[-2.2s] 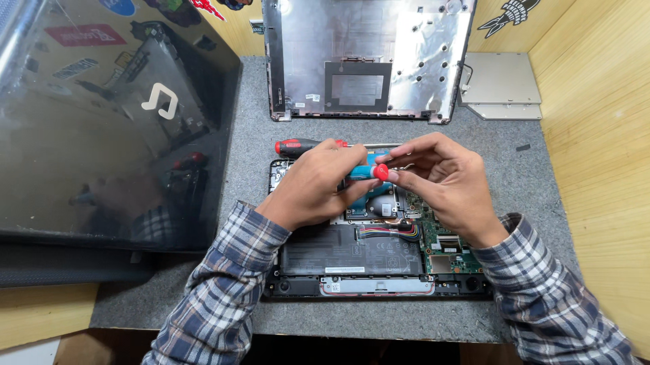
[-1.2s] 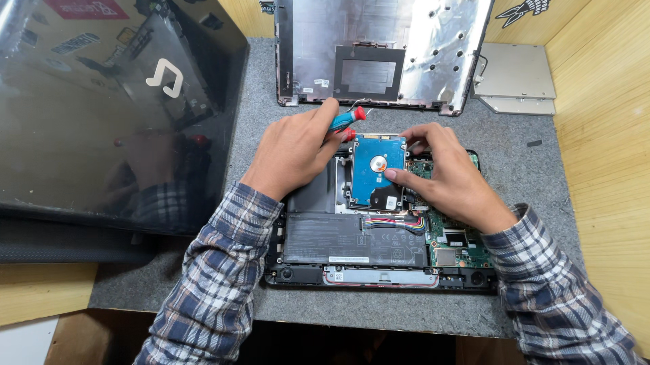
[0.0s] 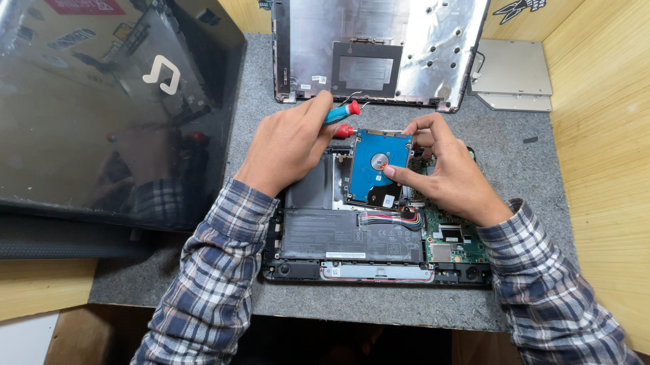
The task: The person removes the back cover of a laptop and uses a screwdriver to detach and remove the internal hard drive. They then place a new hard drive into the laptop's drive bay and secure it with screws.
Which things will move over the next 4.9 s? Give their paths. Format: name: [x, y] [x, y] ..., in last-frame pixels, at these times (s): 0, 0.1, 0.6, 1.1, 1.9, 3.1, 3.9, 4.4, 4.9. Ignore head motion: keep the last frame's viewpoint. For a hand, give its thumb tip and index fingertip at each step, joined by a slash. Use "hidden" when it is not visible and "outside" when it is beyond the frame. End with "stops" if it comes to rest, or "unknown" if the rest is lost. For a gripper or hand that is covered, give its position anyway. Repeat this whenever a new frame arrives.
blue-backed laptop hard drive: [379, 169] [379, 169] [379, 168] [381, 164] [387, 153] stops
small teal screwdriver with red cap: [336, 115] [336, 114] [338, 116] [337, 127] [321, 126] [327, 137] [323, 135] [316, 128] [321, 133]
black curved tweezers: [349, 99] [350, 99] [351, 100] [344, 114] [355, 115] [345, 119] [349, 122] [352, 123] [356, 134]
left hand: [332, 127]/[328, 111] [335, 127]/[329, 112] [335, 128]/[329, 116] [330, 137]/[327, 127] [338, 127]/[323, 129] [321, 131]/[322, 136] [332, 140]/[322, 143] [333, 134]/[323, 140] [336, 144]/[322, 142]
right hand: [394, 173]/[409, 136] [392, 174]/[408, 136] [391, 172]/[402, 134] [401, 166]/[410, 129] [401, 152]/[403, 119] stops

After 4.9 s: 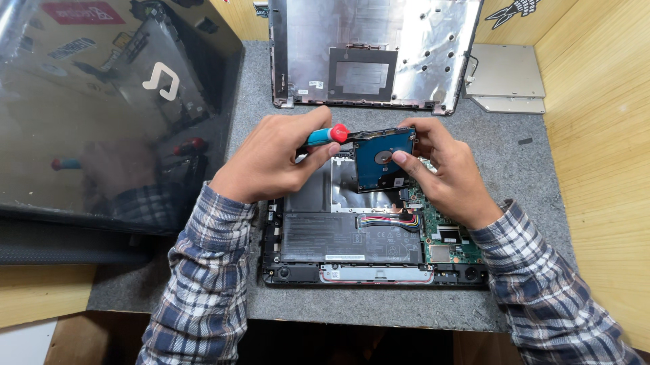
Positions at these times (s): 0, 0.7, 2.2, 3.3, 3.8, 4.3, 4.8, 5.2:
blue-backed laptop hard drive: [383, 160] [384, 159] [372, 234] [383, 163] [403, 154] [425, 140] [400, 170] [397, 178]
small teal screwdriver with red cap: [319, 137] [315, 136] [503, 196] [282, 110] [260, 184] [257, 169] [254, 151] [254, 151]
black curved tweezers: [353, 136] [352, 134] [546, 198] [514, 180] stops
left hand: [334, 147]/[320, 146] [330, 142]/[320, 147] [497, 165]/[494, 181] [288, 119]/[278, 117] [271, 125]/[264, 99] [319, 133]/[322, 121] [371, 155]/[370, 154] [368, 163]/[359, 173]
right hand: [399, 156]/[398, 126] [400, 155]/[397, 127] [382, 248]/[359, 210] [379, 158]/[382, 143] [405, 142]/[410, 131] [427, 121]/[427, 123] [394, 162]/[396, 155] [381, 178]/[382, 142]

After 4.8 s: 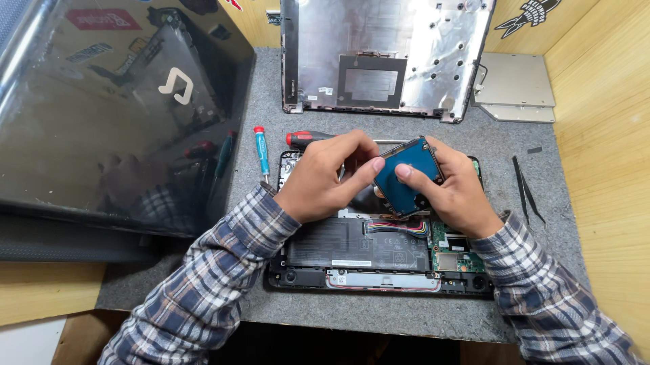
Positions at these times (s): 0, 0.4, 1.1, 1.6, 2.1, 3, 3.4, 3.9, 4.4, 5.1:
blue-backed laptop hard drive: [408, 177] [405, 185] [405, 194] [406, 191] [392, 184] [404, 170] [380, 162] [379, 165] [386, 164] [389, 166]
left hand: [380, 162]/[379, 160] [376, 169]/[368, 179] [376, 176]/[365, 187] [385, 180]/[383, 177] [376, 165]/[388, 160] [368, 171]/[387, 126] [365, 147]/[361, 124] [370, 148]/[358, 136] [361, 145]/[364, 133] [364, 154]/[372, 130]
right hand: [403, 169]/[404, 162] [389, 184]/[391, 149] [386, 189]/[386, 152] [389, 187]/[395, 148] [400, 181]/[380, 151] [380, 196]/[397, 123] [401, 164]/[413, 138] [400, 169]/[421, 155] [414, 158]/[421, 141] [418, 154]/[424, 140]

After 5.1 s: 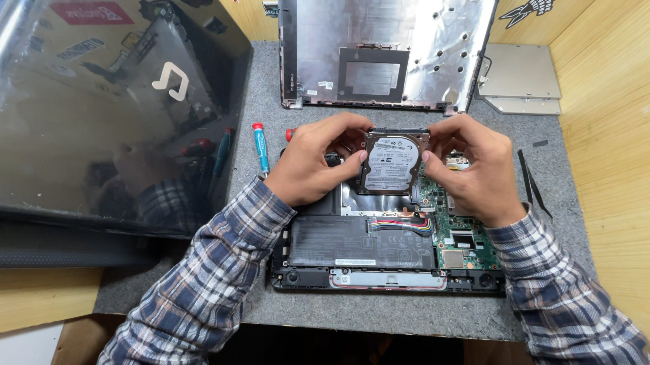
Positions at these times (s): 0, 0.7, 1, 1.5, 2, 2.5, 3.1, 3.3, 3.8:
blue-backed laptop hard drive: [391, 162] [394, 172] [393, 167] [396, 170] [396, 166] [404, 168] stops
small teal screwdriver with red cap: [262, 152] [262, 152] [262, 152] [262, 152] [268, 190] [300, 121] [344, 157] [354, 164] [353, 165]
left hand: [365, 151]/[374, 126] [395, 196]/[385, 171] [388, 187]/[383, 169] [281, 114]/[262, 120] [279, 143]/[260, 125] [282, 92]/[297, 71] [312, 167]/[305, 153] [325, 173]/[330, 171] [319, 171]/[327, 168]
right hand: [421, 150]/[427, 136] [393, 204]/[390, 121] [387, 207]/[386, 121] [388, 203]/[391, 120] [388, 202]/[391, 118] [411, 188]/[383, 125] [403, 186]/[378, 131] [400, 187]/[379, 129] [394, 191]/[379, 130]

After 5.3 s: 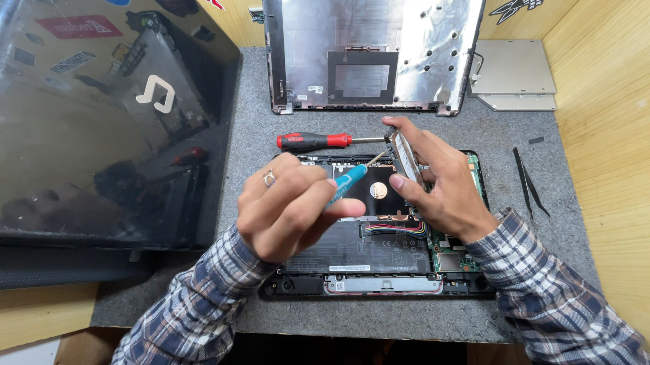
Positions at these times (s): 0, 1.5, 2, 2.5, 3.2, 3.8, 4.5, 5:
blue-backed laptop hard drive: [405, 159] [474, 110] [452, 118] [456, 123] [447, 126] [444, 127] [469, 117] [475, 112]
small teal screwdriver with red cap: [346, 182] hidden [275, 143] stops
large red and black screwdriver: [327, 141] [329, 124] [298, 118] [309, 124] [312, 124] [312, 127] [332, 136] [358, 159]
left hand: [359, 203]/[332, 188] [320, 132]/[323, 115] [264, 104]/[252, 92] [279, 118]/[247, 112] [282, 121]/[252, 114] [282, 125]/[253, 115] [324, 146]/[281, 138] [327, 186]/[329, 161]
right hand: [392, 175]/[386, 120] [486, 110]/[464, 74] [413, 134]/[467, 57] [413, 136]/[465, 75] [409, 138]/[452, 82] [409, 137]/[446, 87] [430, 129]/[488, 74] [445, 135]/[477, 79]

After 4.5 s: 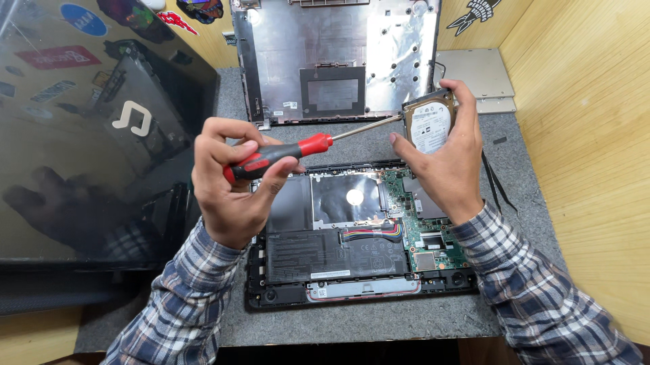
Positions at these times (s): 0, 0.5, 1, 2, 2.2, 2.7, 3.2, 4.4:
blue-backed laptop hard drive: [430, 124] [437, 119] [460, 112] [485, 105] [486, 106] [476, 109] [464, 114] [460, 118]
large red and black screwdriver: [297, 150] [323, 169] [337, 172] [349, 180] [347, 179] [339, 178] [336, 188] [333, 194]
left hand: [291, 159]/[249, 155] [298, 197]/[296, 173] [337, 196]/[324, 163] [343, 202]/[342, 174] [336, 197]/[337, 181] [338, 193]/[326, 182] [329, 182]/[322, 200] [341, 197]/[332, 202]
right hand: [396, 137]/[443, 84] [412, 142]/[436, 89] [420, 123]/[464, 83] [450, 117]/[497, 69] [449, 116]/[500, 67] [443, 121]/[487, 74] [433, 128]/[472, 78] [432, 131]/[469, 79]

